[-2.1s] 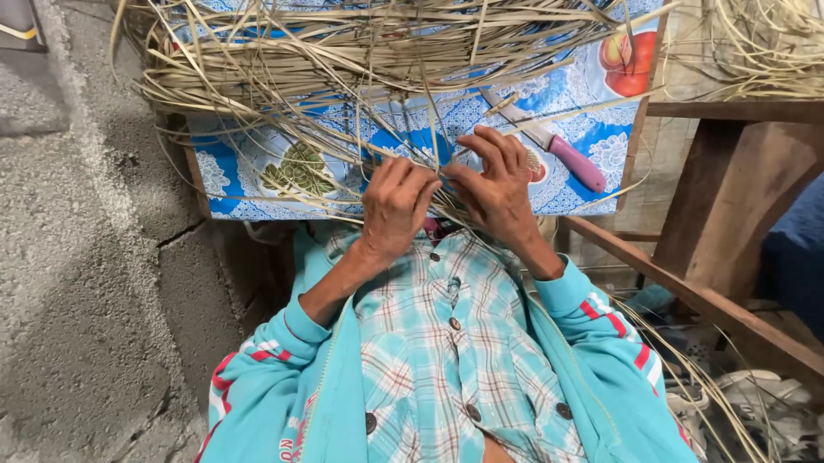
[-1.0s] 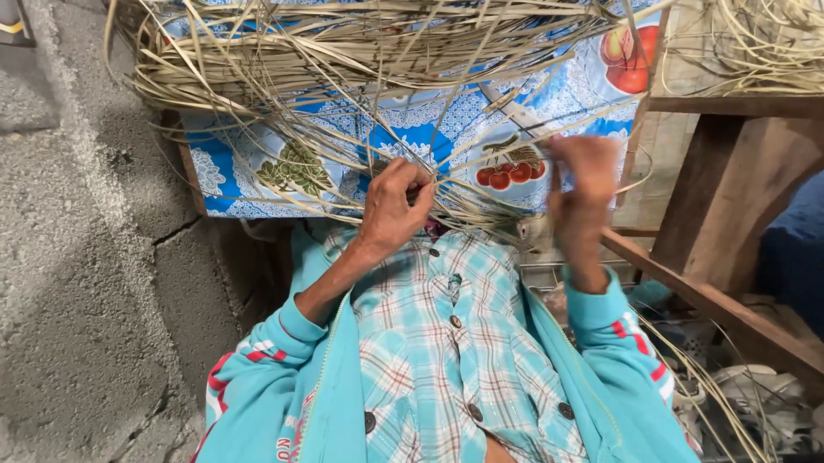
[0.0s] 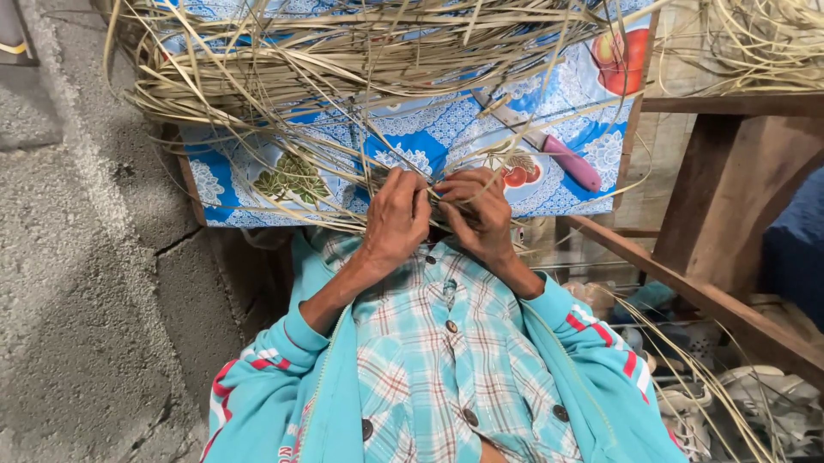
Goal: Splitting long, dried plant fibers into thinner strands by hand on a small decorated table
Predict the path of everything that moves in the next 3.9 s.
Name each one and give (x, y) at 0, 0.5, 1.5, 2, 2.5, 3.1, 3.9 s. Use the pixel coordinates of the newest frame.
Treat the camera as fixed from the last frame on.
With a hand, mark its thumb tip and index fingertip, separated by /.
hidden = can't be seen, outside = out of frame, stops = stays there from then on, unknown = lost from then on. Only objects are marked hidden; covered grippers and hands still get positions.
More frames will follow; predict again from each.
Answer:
left hand: (420, 195)/(423, 194) (414, 190)/(420, 190) (440, 193)/(434, 194) (425, 191)/(427, 190) (419, 187)/(423, 188) (431, 191)/(435, 192) (429, 189)/(432, 190)
right hand: (440, 201)/(441, 199) (431, 212)/(435, 214) (447, 189)/(441, 191) (435, 191)/(432, 175) (446, 205)/(457, 204) (452, 186)/(462, 187) (452, 193)/(468, 200)

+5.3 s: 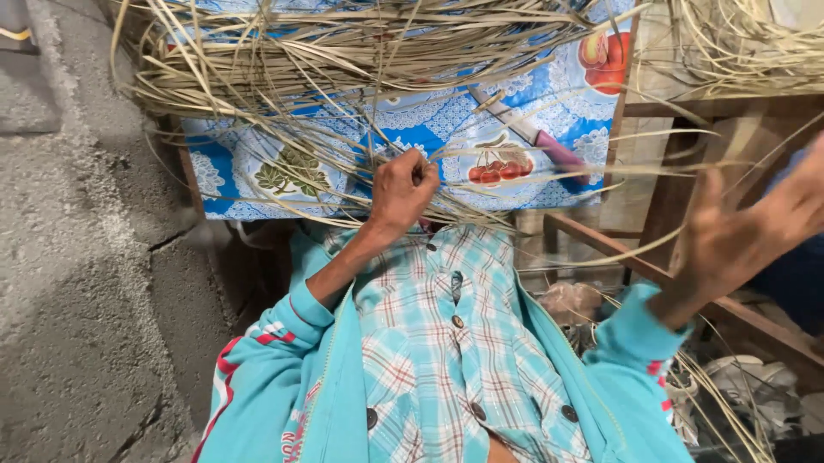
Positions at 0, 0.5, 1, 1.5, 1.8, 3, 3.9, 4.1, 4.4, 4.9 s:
partly braided bunch of dried fiber strands: (435, 190) (433, 182) (452, 148) (439, 155) (440, 131) (426, 135) (436, 131) (435, 134) (441, 132) (436, 140)
left hand: (428, 170)/(424, 180) (410, 125)/(413, 134) (395, 152)/(376, 154) (433, 111)/(465, 89) (451, 83)/(464, 95) outside (429, 135)/(417, 135) (426, 139)/(421, 137) (435, 135)/(431, 124) (424, 139)/(420, 140)

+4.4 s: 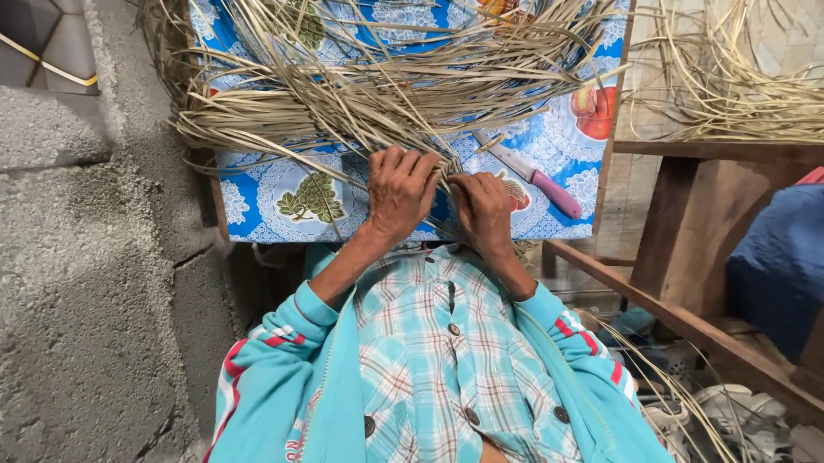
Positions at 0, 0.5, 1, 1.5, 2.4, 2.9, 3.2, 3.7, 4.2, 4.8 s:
partly braided bunch of dried fiber strands: (444, 170) (439, 176) (439, 176) (437, 185) (438, 186) (444, 185) (443, 186) (432, 171) (432, 173) (438, 175)
left hand: (439, 173)/(436, 163) (429, 175)/(425, 176) (426, 179)/(426, 185) (420, 185)/(420, 189) (428, 173)/(428, 181) (434, 172)/(424, 182) (433, 181)/(425, 181) (437, 182)/(429, 180) (432, 178)/(434, 181) (433, 176)/(432, 178)
right hand: (452, 187)/(447, 181) (446, 188)/(448, 192) (438, 195)/(442, 199) (577, 98)/(565, 79) (460, 225)/(462, 221) (661, 197)/(659, 205) (532, 176)/(548, 169) (439, 171)/(436, 169) (439, 182)/(436, 173) (434, 191)/(446, 197)

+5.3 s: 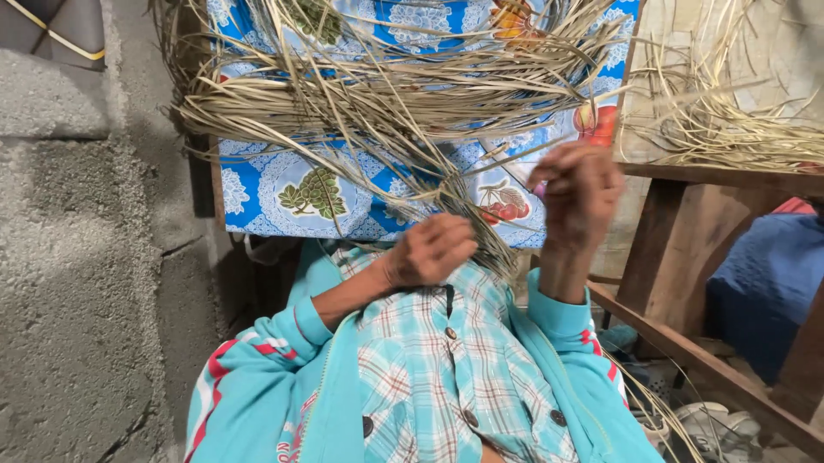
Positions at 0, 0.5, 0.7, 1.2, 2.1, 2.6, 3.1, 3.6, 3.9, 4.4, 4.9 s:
left hand: (468, 234)/(468, 242) (431, 186)/(423, 189) (427, 191)/(425, 192) (426, 194)/(429, 192) (433, 187)/(436, 193) (438, 192)/(439, 197) (441, 194)/(438, 199) (443, 192)/(438, 203) (433, 192)/(434, 195) (452, 196)/(443, 198) (444, 196)/(446, 193)
right hand: (596, 158)/(568, 169) (449, 191)/(446, 180) (440, 190)/(436, 174) (431, 201)/(436, 201) (450, 206)/(450, 204) (447, 199)/(450, 206) (446, 207)/(448, 209) (451, 188)/(452, 202) (609, 136)/(602, 149) (608, 155)/(665, 143) (450, 193)/(448, 182)

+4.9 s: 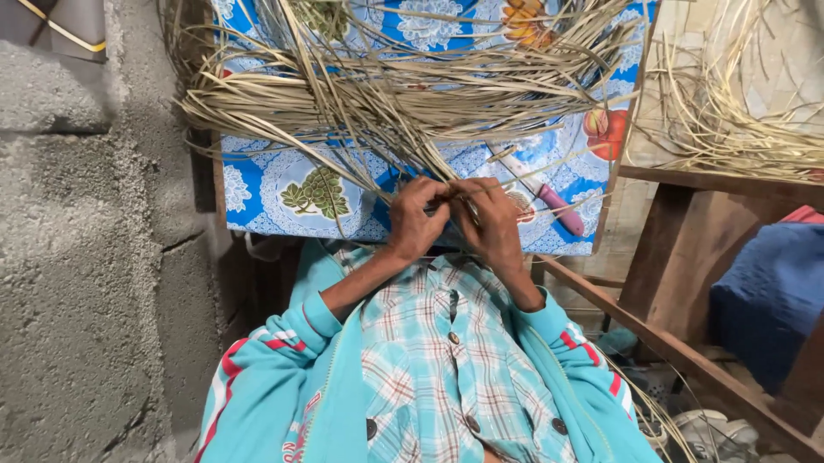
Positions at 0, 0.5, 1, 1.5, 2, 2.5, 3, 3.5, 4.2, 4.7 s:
partly braided bunch of dried fiber strands: (447, 186) (449, 185) (452, 191) (458, 196) (460, 200) (451, 206) (448, 205) (448, 201) (456, 202) (455, 194)
left hand: (448, 199)/(450, 196) (451, 195)/(452, 191) (463, 195)/(448, 196) (452, 190)/(448, 200) (482, 252)/(475, 251) (439, 203)/(433, 206) (442, 206)/(441, 213) (438, 204)/(440, 207) (441, 196)/(443, 202) (445, 199)/(445, 206)
right hand: (454, 198)/(453, 186) (444, 210)/(453, 198) (448, 203)/(468, 203) (464, 211)/(474, 213) (607, 183)/(585, 192) (507, 196)/(505, 180) (451, 210)/(450, 219) (454, 201)/(455, 185) (468, 227)/(472, 229) (455, 210)/(463, 207)

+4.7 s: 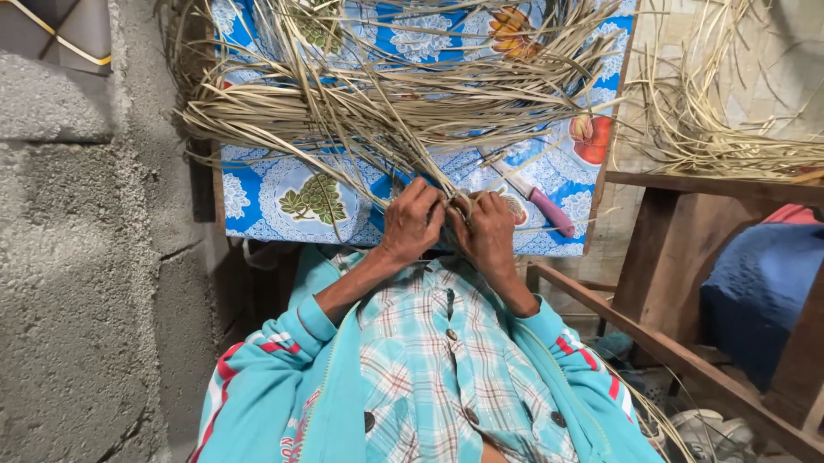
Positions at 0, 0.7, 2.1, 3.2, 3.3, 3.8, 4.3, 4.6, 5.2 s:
partly braided bunch of dried fiber strands: (449, 197) (452, 193) (460, 196) (451, 186) (447, 178) (464, 167) (462, 186) (447, 194) (445, 179)
left hand: (440, 202)/(440, 208) (444, 197)/(430, 202) (447, 180)/(439, 185) (448, 154)/(436, 163) (440, 121)/(433, 131) (461, 203)/(435, 205) (460, 145)/(488, 147) (457, 128)/(471, 115) (369, 39)/(287, 17)
right hand: (449, 212)/(457, 209) (448, 224)/(450, 216) (479, 239)/(488, 236) (455, 204)/(465, 170) (459, 203)/(460, 175) (460, 186)/(471, 181) (449, 212)/(456, 213) (453, 236)/(456, 241) (451, 197)/(452, 214)

